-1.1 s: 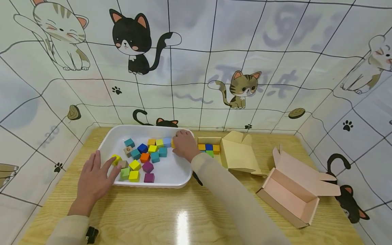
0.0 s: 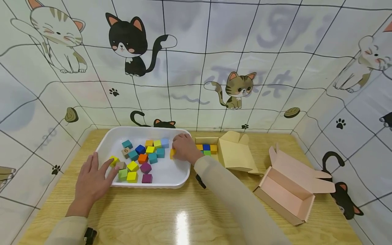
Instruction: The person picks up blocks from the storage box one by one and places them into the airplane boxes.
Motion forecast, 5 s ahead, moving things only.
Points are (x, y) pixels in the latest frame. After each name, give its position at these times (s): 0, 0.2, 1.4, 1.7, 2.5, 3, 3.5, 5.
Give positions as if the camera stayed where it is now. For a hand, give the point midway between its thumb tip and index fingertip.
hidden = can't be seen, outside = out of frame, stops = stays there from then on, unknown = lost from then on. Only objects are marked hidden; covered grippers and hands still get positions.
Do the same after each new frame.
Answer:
orange cube block: (173, 154) (173, 150) (215, 146) (215, 150) (214, 155) (215, 155) hidden (214, 156)
right hand: (175, 152) (175, 150) (217, 147) (218, 152) (216, 155) (216, 155) (205, 151) (163, 152)

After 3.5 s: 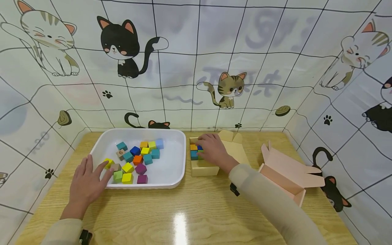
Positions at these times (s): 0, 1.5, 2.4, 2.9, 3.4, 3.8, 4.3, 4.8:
teal cube block: (156, 154) (154, 153) (154, 152) (162, 143) (180, 138) (193, 141) (195, 155) (194, 158)
right hand: (199, 150) (158, 153) (161, 150) (169, 144) (184, 139) (197, 141) (201, 155) (198, 160)

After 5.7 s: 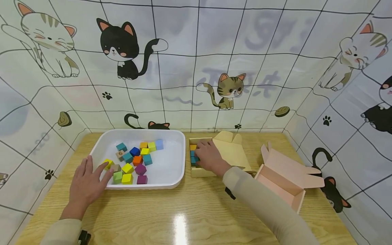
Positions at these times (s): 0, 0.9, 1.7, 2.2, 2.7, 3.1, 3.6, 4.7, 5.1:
light blue cube block: (159, 144) (159, 144) (159, 144) (159, 144) (159, 144) (156, 150) (155, 151) (166, 145) (189, 142)
right hand: (199, 162) (199, 155) (197, 149) (182, 150) (165, 152) (162, 153) (162, 152) (173, 145) (195, 143)

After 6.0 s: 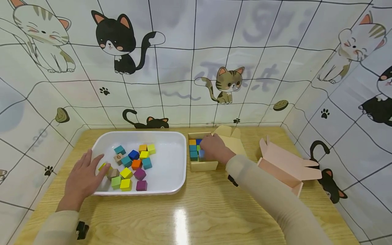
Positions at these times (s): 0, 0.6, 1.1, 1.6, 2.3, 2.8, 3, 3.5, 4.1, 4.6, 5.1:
teal cube block: (147, 163) (147, 163) (147, 163) (147, 163) (147, 163) (145, 164) (145, 164) (145, 164) (149, 166) (151, 162) (174, 142)
right hand: (208, 154) (207, 155) (206, 153) (186, 144) (150, 161) (148, 165) (148, 165) (148, 164) (152, 163) (154, 161) (179, 143)

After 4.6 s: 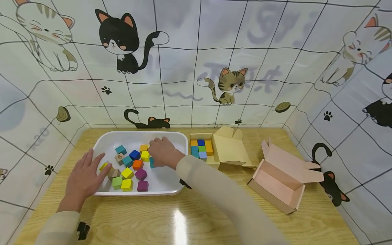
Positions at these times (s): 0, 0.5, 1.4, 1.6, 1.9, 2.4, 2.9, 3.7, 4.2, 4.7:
teal cube block: (153, 162) (176, 142) (211, 149) (211, 152) (210, 155) stops
right hand: (156, 161) (181, 143) (217, 149) (217, 152) (216, 155) (215, 155) (212, 152) (175, 149) (156, 151) (153, 155)

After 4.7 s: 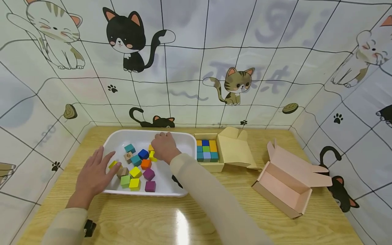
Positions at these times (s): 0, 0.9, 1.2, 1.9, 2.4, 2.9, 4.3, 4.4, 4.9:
yellow cube block: (153, 156) (152, 153) (163, 145) (196, 137) (208, 144) (203, 155) (199, 160) stops
right hand: (157, 154) (159, 151) (171, 145) (200, 137) (212, 142) (208, 153) (204, 161) (204, 161) (200, 150)

